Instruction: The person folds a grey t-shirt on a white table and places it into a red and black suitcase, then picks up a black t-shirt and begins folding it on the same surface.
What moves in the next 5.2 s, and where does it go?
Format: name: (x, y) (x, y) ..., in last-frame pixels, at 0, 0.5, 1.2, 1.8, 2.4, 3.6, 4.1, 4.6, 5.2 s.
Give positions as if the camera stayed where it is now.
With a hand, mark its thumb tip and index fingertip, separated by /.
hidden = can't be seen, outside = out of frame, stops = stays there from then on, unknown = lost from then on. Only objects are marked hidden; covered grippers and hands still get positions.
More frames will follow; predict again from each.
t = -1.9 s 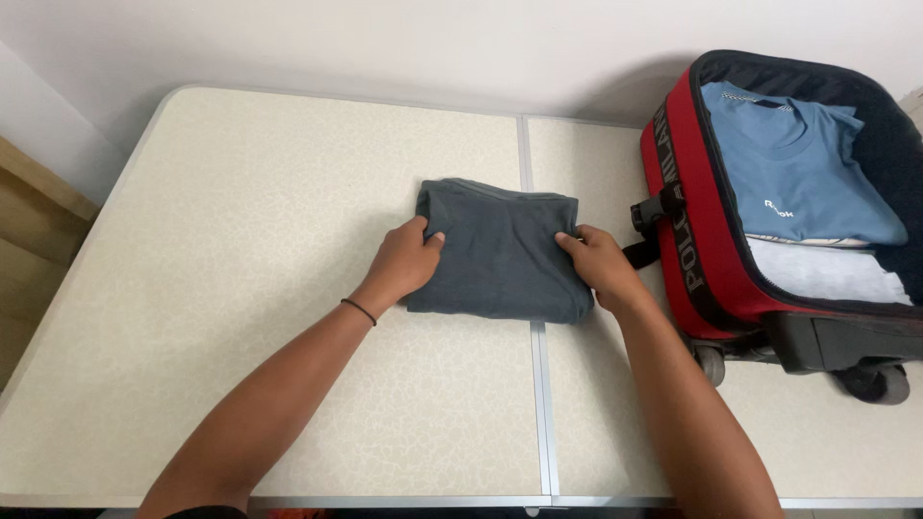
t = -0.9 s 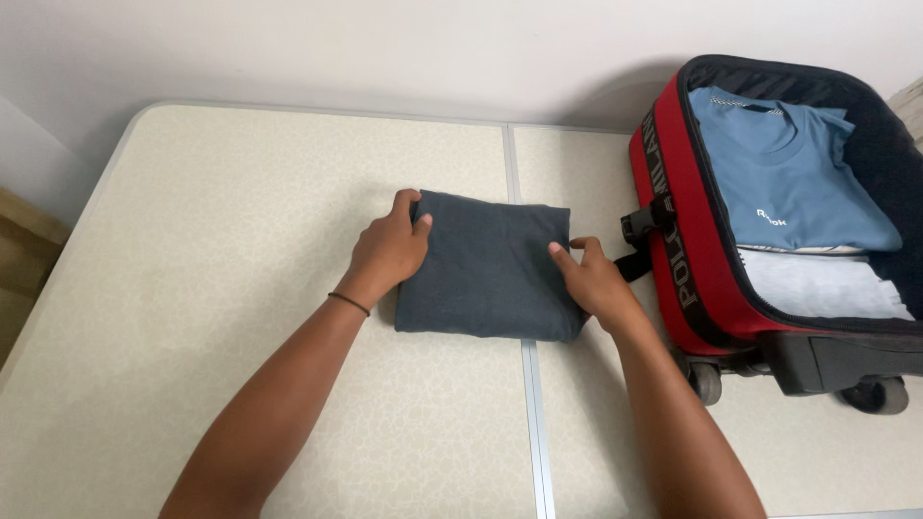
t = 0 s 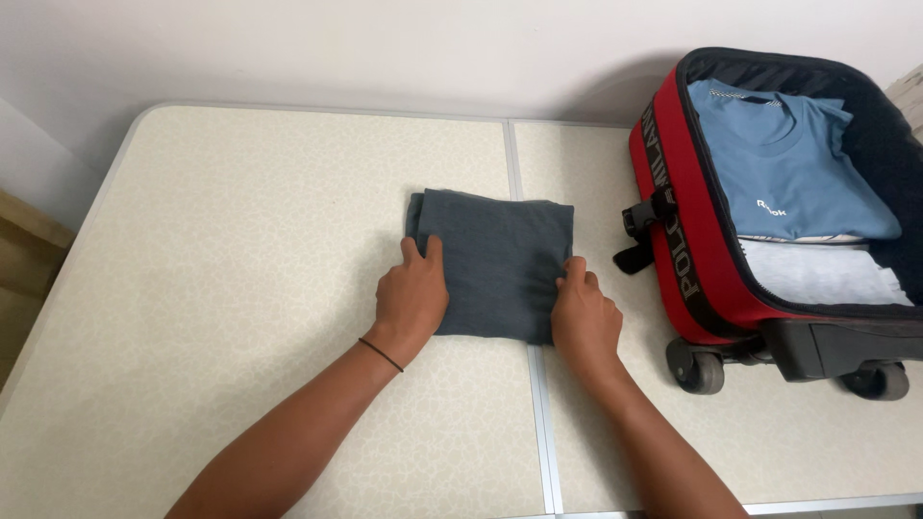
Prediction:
grey t-shirt with red lettering: (493, 267) (492, 260) (493, 254) (493, 237) (492, 233) (495, 225) (495, 225) (494, 216) (508, 202)
left hand: (428, 271)/(425, 240) (460, 254)/(460, 224) (490, 287)/(452, 219) (483, 263)/(444, 199) (488, 302)/(461, 220) (462, 270)/(434, 209) (435, 239)/(426, 221) (356, 193)/(368, 194) (360, 193)/(371, 195)
right hand: (562, 278)/(569, 269) (555, 269)/(545, 239) (513, 264)/(536, 231) (518, 243)/(536, 210) (518, 242)/(536, 205) (542, 233)/(540, 218) (501, 241)/(511, 223) (411, 263)/(451, 235) (457, 225)/(441, 211)

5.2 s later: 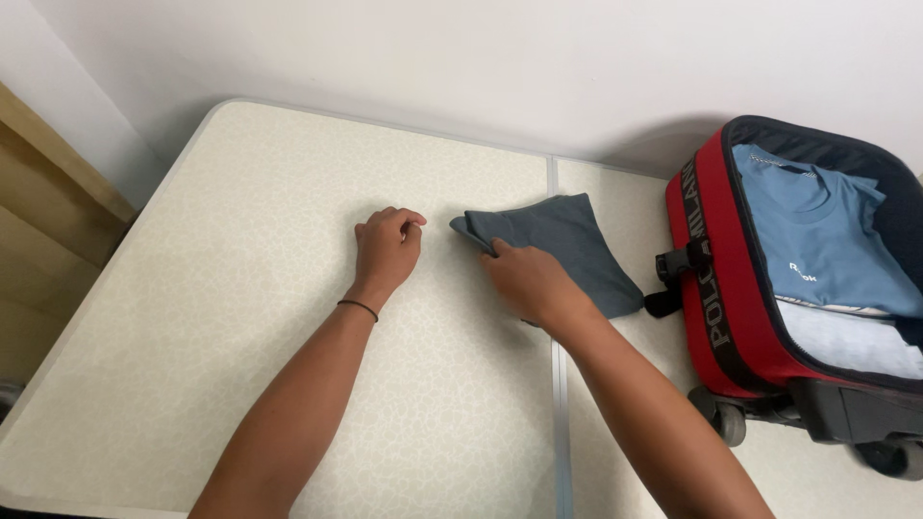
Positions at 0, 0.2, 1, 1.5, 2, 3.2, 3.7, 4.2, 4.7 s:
grey t-shirt with red lettering: (554, 255) (547, 251) (505, 239) (497, 284) (500, 277) (506, 270) (512, 268) (509, 274) (511, 276)
left hand: (414, 225)/(423, 229) (415, 226)/(424, 229) (425, 200)/(438, 198) (441, 246)/(423, 230) (442, 225)/(439, 219) (448, 260)/(425, 245) (455, 293)/(433, 235) (453, 304)/(433, 254) (461, 315)/(445, 308)
right hand: (504, 269)/(489, 254) (539, 271)/(500, 232) (579, 250)/(573, 195) (583, 274)/(596, 251) (575, 240)/(583, 237) (566, 267)/(582, 276) (579, 291)/(592, 283) (574, 296)/(593, 284) (581, 286)/(599, 291)

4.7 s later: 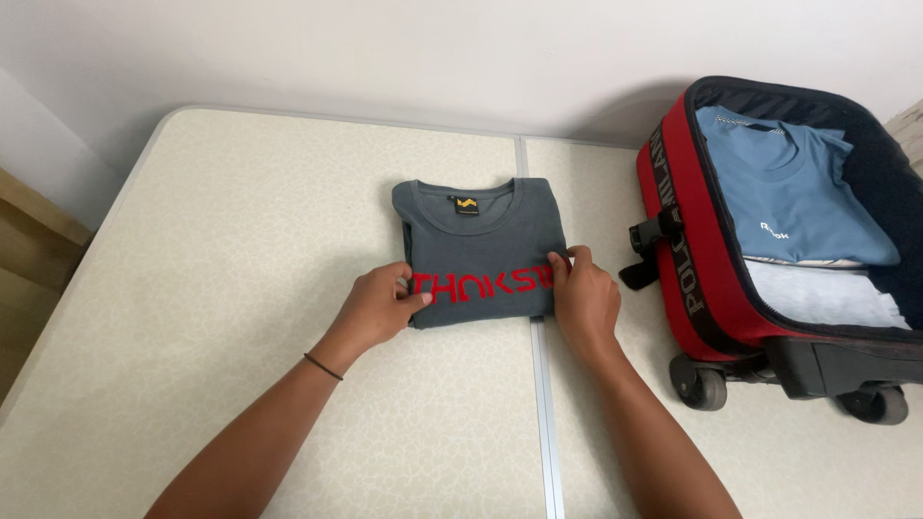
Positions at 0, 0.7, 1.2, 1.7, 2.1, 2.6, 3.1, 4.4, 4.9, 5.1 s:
left hand: (431, 297)/(416, 292) (428, 269)/(406, 297) (415, 200)/(412, 212) (414, 186)/(408, 194) (418, 179)/(404, 182) (417, 180)/(406, 173) (425, 170)/(399, 165) (422, 199)/(410, 223) (422, 197)/(401, 200) (425, 195)/(400, 184)
right hand: (551, 253)/(571, 257) (551, 258)/(568, 267) (541, 196)/(556, 207) (540, 188)/(554, 201) (542, 177)/(537, 189) (541, 171)/(535, 181) (547, 166)/(533, 175) (541, 224)/(560, 227) (540, 218)/(561, 220) (544, 221)/(564, 218)

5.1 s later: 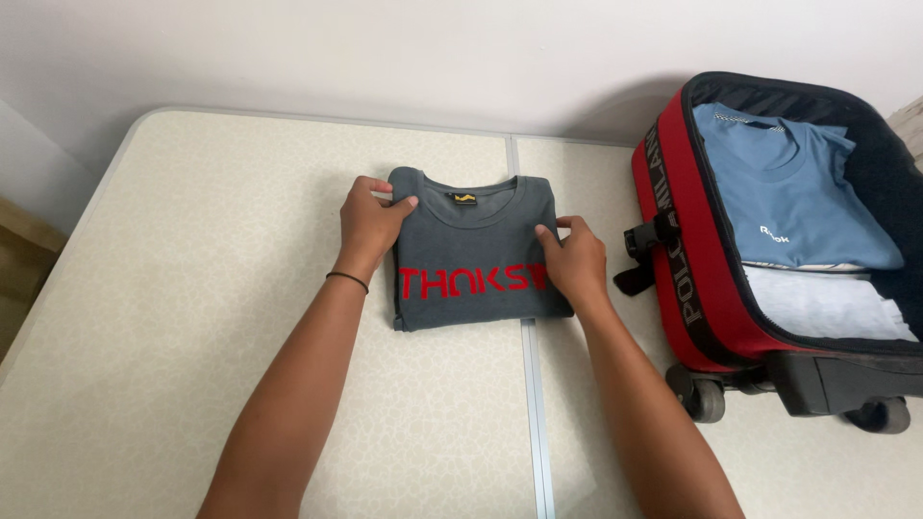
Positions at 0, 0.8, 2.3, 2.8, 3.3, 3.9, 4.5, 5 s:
grey t-shirt with red lettering: (477, 251) (473, 228) (476, 231) (474, 237) (472, 251) (472, 235) stops
left hand: (414, 201)/(388, 190) (421, 227)/(393, 204) (414, 270)/(406, 275) (411, 289)/(411, 294) (415, 298)/(402, 304) (413, 201)/(404, 214) (406, 181)/(387, 171) (405, 175)/(377, 157)
right hand: (538, 228)/(560, 224) (540, 228)/(568, 217) (554, 281)/(563, 287) (550, 288)/(547, 301) (556, 280)/(561, 301) (534, 194)/(545, 198) (534, 181)/(541, 189) (548, 182)/(541, 182)

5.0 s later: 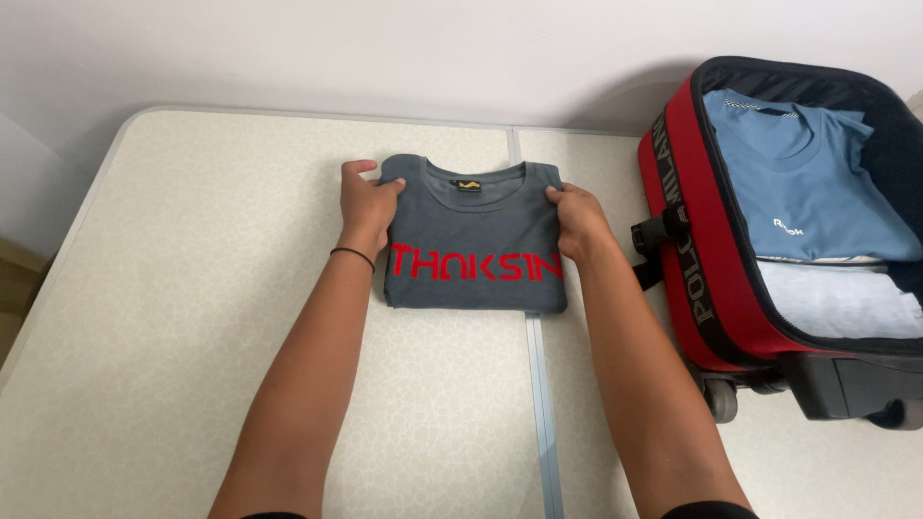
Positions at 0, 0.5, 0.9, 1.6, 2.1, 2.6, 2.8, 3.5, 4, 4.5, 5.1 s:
grey t-shirt with red lettering: (473, 238) (470, 245) (468, 251) (468, 251) (468, 251) (468, 251) (469, 254) (470, 263) (484, 258) (706, 149) (850, 187)
left hand: (403, 181)/(373, 163) (421, 213)/(392, 192) (448, 286)/(421, 240) (462, 299)/(419, 239) (459, 301)/(421, 243) (458, 303)/(419, 247) (442, 277)/(409, 238) (414, 238)/(370, 232) (400, 200)/(418, 207) (625, 91)/(602, 58) (793, 133)/(760, 136)
right hand: (550, 187)/(542, 186) (536, 213)/(561, 191) (488, 279)/(509, 243) (501, 293)/(536, 247) (502, 303)/(519, 258) (520, 270)/(555, 242) (521, 257)/(559, 246) (520, 240)/(542, 232) (549, 208)/(559, 215) (822, 70)/(837, 67) (915, 149)/outside

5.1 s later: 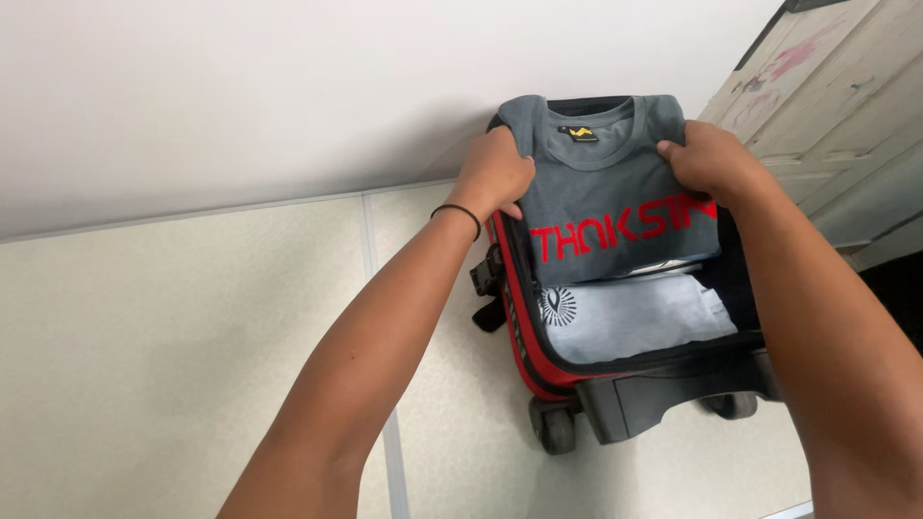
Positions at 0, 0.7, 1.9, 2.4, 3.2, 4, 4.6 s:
grey t-shirt with red lettering: (609, 190) (595, 194) (585, 197) stops
left hand: (526, 160)/(512, 165) (521, 150)/(519, 90) (571, 256)/(516, 219) (554, 252)/(505, 217) (544, 228)/(522, 183) (278, 365)/(271, 331) (132, 462)/(119, 418)
right hand: (659, 144)/(682, 145) (642, 170)/(673, 143) (596, 231)/(622, 176) (597, 235)/(624, 177) (587, 227)/(611, 171) (357, 324)/(373, 264) (211, 432)/(230, 368)

